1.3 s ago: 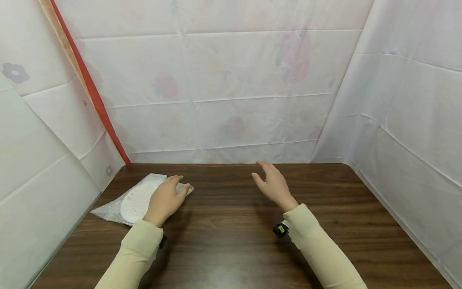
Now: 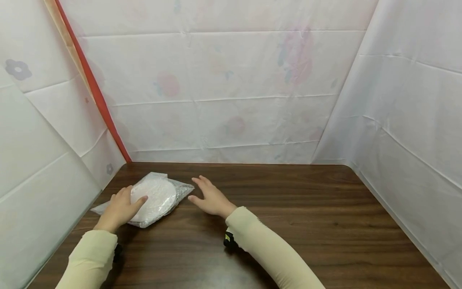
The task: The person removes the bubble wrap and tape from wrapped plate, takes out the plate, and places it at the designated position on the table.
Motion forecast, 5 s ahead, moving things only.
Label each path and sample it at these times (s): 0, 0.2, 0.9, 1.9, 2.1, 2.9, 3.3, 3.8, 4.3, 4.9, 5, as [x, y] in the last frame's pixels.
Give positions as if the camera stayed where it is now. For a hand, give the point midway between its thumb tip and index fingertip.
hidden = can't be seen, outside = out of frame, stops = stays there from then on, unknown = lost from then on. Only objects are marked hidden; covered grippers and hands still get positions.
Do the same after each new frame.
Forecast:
clear bubble wrap sheet: [147, 201] [147, 201] [150, 200] [158, 201] [165, 201] [184, 201] [193, 201] [203, 203] [217, 204] [230, 204] [232, 204]
white round plate: [149, 200] [149, 200] [152, 200] [159, 201] [166, 201] [185, 201] [193, 201] [203, 202] [217, 204] [230, 204] [232, 205]
left hand: [131, 192] [132, 194] [133, 198] [142, 201] [148, 202] [167, 203] [177, 204] [187, 205] [201, 207] unknown
right hand: [184, 188] [176, 194] [161, 207] [170, 211] [175, 213] [194, 214] [204, 216] [216, 218] [231, 221] [246, 222] [248, 222]

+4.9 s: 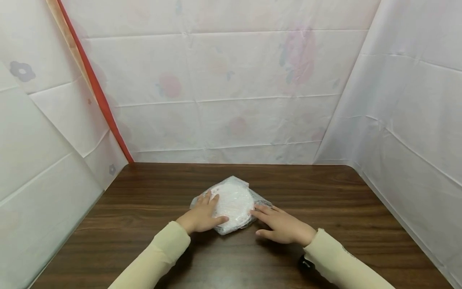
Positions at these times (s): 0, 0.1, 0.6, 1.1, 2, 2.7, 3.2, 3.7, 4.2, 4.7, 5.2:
clear bubble wrap sheet: [231, 205] [233, 205] [240, 206] stops
white round plate: [231, 205] [233, 205] [239, 207] [239, 208] stops
right hand: [247, 223] [249, 223] [256, 223] [254, 209] [248, 213] [252, 211] [253, 224] [256, 229] stops

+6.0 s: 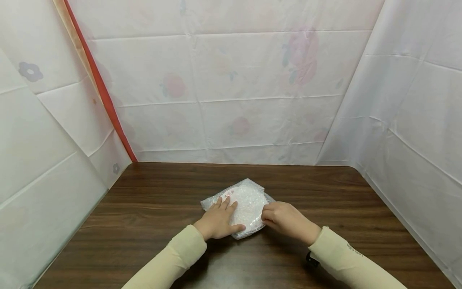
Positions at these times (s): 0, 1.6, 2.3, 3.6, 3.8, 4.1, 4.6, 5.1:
right hand: [258, 223] [253, 208] [255, 212] [259, 201] [257, 201] [256, 202] [256, 202] [251, 206]

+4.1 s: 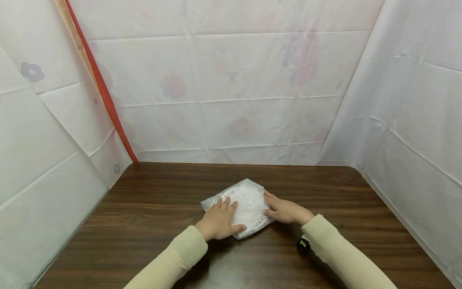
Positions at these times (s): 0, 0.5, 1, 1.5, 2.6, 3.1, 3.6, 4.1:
clear bubble wrap sheet: [243, 208] [243, 208] [242, 208] [241, 207] [237, 202] [239, 204] [238, 201] [235, 198]
left hand: [235, 215] [235, 212] [231, 207] [226, 198] [217, 175] [234, 185] [233, 199] [229, 195]

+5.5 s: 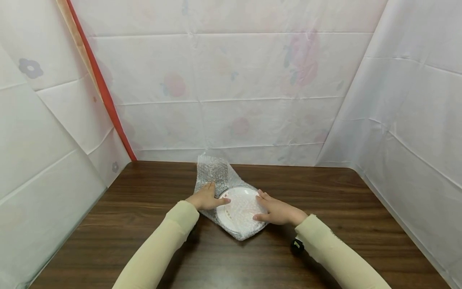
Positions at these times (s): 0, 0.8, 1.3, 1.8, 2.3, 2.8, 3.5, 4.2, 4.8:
left hand: [214, 191] [214, 183] [224, 198] [225, 208] stops

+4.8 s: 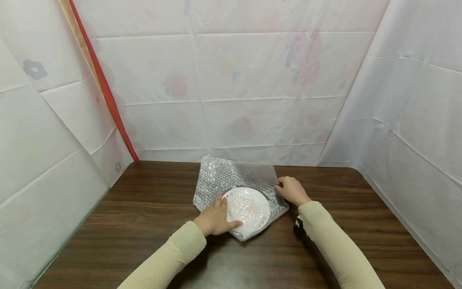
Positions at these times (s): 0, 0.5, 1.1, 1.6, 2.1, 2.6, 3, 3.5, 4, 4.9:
right hand: [270, 189] [271, 187] [265, 176] [253, 189] [251, 193] unknown

